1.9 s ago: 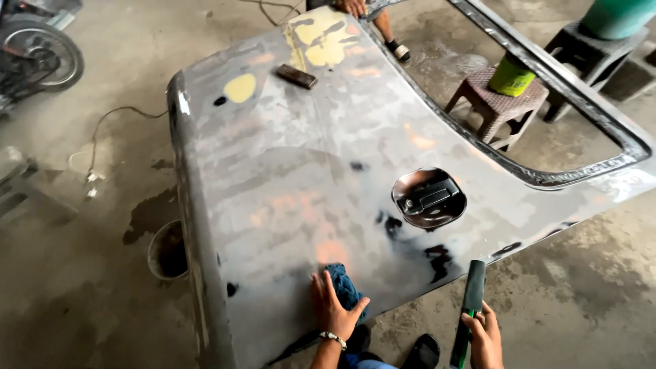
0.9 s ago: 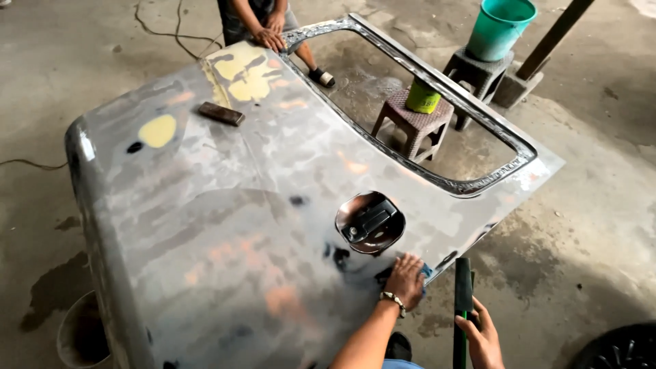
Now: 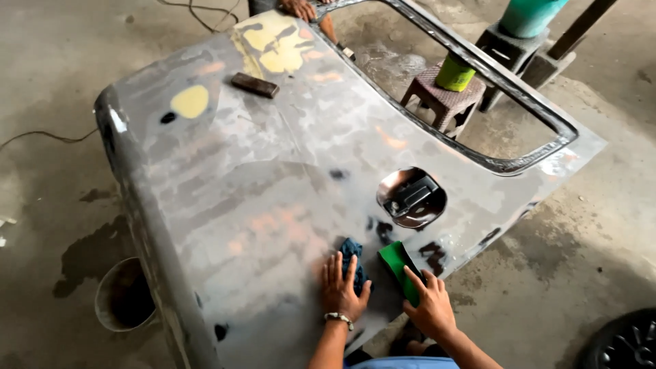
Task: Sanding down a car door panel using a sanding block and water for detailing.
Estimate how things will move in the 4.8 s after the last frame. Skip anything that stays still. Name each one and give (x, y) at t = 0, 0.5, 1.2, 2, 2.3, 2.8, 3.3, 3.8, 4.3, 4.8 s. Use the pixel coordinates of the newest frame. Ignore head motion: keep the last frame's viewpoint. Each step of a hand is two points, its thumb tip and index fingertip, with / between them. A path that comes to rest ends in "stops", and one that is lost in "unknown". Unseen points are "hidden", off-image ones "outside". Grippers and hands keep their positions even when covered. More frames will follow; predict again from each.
long green sanding block with sandpaper: (411, 285) (401, 280) (402, 283) (394, 287) (393, 284) (393, 298) (398, 287) (398, 281) (391, 288) (396, 279)
right hand: (406, 304)/(408, 267) (397, 301)/(390, 265) (388, 295)/(385, 267) (382, 295)/(376, 264) (379, 282)/(376, 256) (381, 299)/(375, 269) (384, 279)/(382, 255) (382, 272)/(382, 246) (379, 293)/(374, 265) (382, 276)/(382, 248)

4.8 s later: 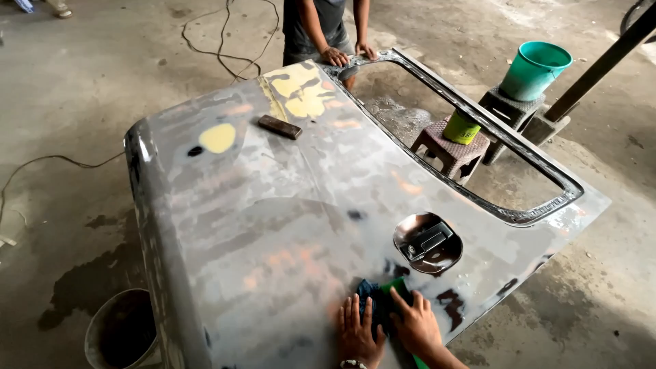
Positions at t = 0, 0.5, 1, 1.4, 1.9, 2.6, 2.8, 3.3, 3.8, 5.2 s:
right hand: (393, 317)/(393, 287) (393, 315)/(394, 285) (389, 336)/(383, 306) (394, 331)/(387, 301) (397, 311)/(403, 282) (396, 328)/(395, 299) (397, 328)/(397, 295) (385, 328)/(392, 306) (399, 322)/(399, 290) (396, 322)/(394, 303)

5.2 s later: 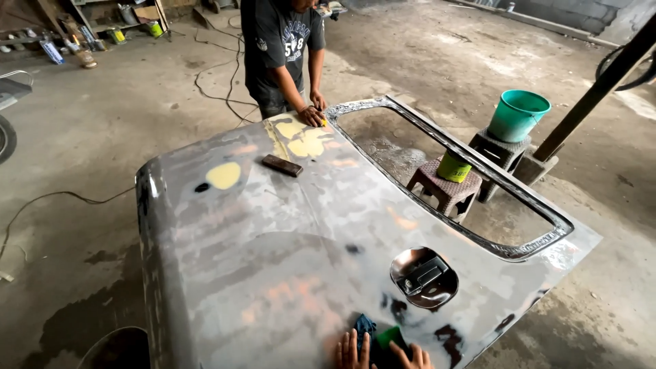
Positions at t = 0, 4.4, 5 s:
blue wet rag: (364, 331) hidden (394, 364)
long green sanding block with sandpaper: (396, 350) (423, 342) outside
right hand: (396, 357)/(394, 336) (419, 367)/(411, 333) outside/(418, 356)

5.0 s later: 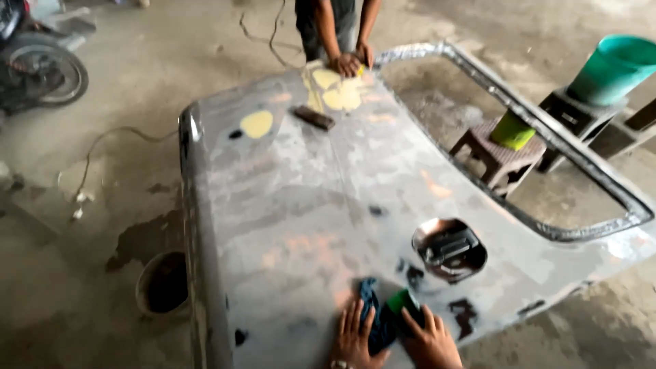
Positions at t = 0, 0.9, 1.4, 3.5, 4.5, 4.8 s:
long green sanding block with sandpaper: (415, 324) (413, 314) (415, 304) (426, 306) (425, 329) (425, 325)
left hand: (389, 348)/(370, 307) (384, 340)/(366, 298) (386, 344)/(366, 303) (379, 327)/(380, 315) (386, 357)/(369, 314) (388, 357)/(370, 314)
right hand: (406, 340)/(400, 307) (400, 323)/(398, 291) (402, 317)/(403, 287) (419, 326)/(417, 293) (413, 334)/(413, 298) (413, 334)/(411, 300)

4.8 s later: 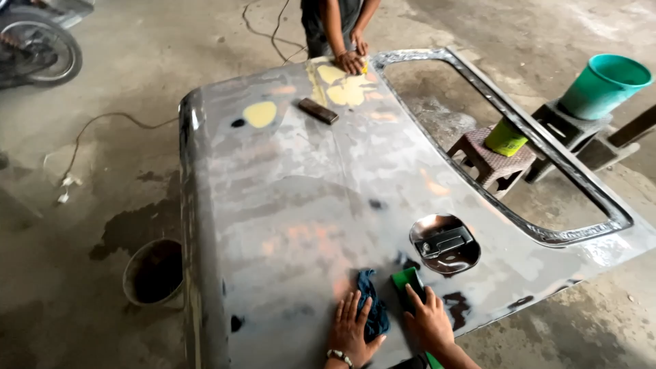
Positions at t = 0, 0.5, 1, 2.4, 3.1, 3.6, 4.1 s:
blue wet rag: (372, 304) (372, 301) (368, 299) (371, 303) (370, 302) (373, 301) (412, 312)
long green sanding block with sandpaper: (419, 311) (415, 306) (408, 308) (423, 310) (426, 316) (439, 305) (431, 318)
left hand: (383, 339)/(368, 298) (383, 337)/(368, 297) (372, 316)/(367, 295) (380, 335)/(366, 296) (381, 333)/(367, 294) (383, 334)/(369, 296) (419, 319)/(408, 306)
right hand: (407, 319)/(408, 286) (404, 318)/(406, 286) (401, 326)/(400, 293) (410, 317)/(415, 285) (416, 324)/(418, 291) (425, 309)/(431, 280) (421, 324)/(422, 293)

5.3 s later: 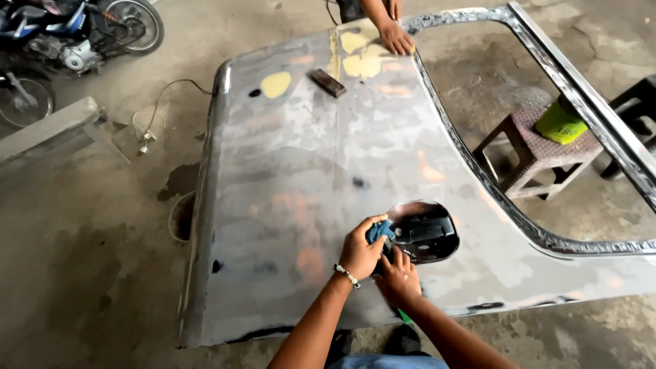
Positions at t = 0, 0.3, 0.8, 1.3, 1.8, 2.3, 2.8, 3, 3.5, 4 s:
blue wet rag: (380, 235) (386, 230) (392, 225) (362, 273) (325, 289) (278, 298) (229, 297) (209, 285) (209, 284) (226, 283)
long green sanding block with sandpaper: (395, 282) (392, 278) (376, 258) (376, 272) (347, 288) (318, 286) (266, 293) (233, 285) (237, 290) (317, 243)
left hand: (384, 237)/(385, 220) (396, 224)/(383, 232) (403, 223)/(390, 227) (363, 285)/(357, 266) (332, 296)/(329, 279) (285, 302)/(281, 285) (234, 297)/(233, 283) (214, 293)/(215, 279) (213, 290)/(214, 276) (228, 284)/(228, 272)
right hand: (377, 282)/(380, 254) (375, 278)/(378, 255) (364, 267)/(367, 249) (370, 282)/(371, 249) (336, 295)/(336, 265) (304, 291)/(305, 266) (252, 292)/(261, 269) (222, 292)/(230, 263) (229, 292)/(232, 268) (310, 241)/(323, 225)

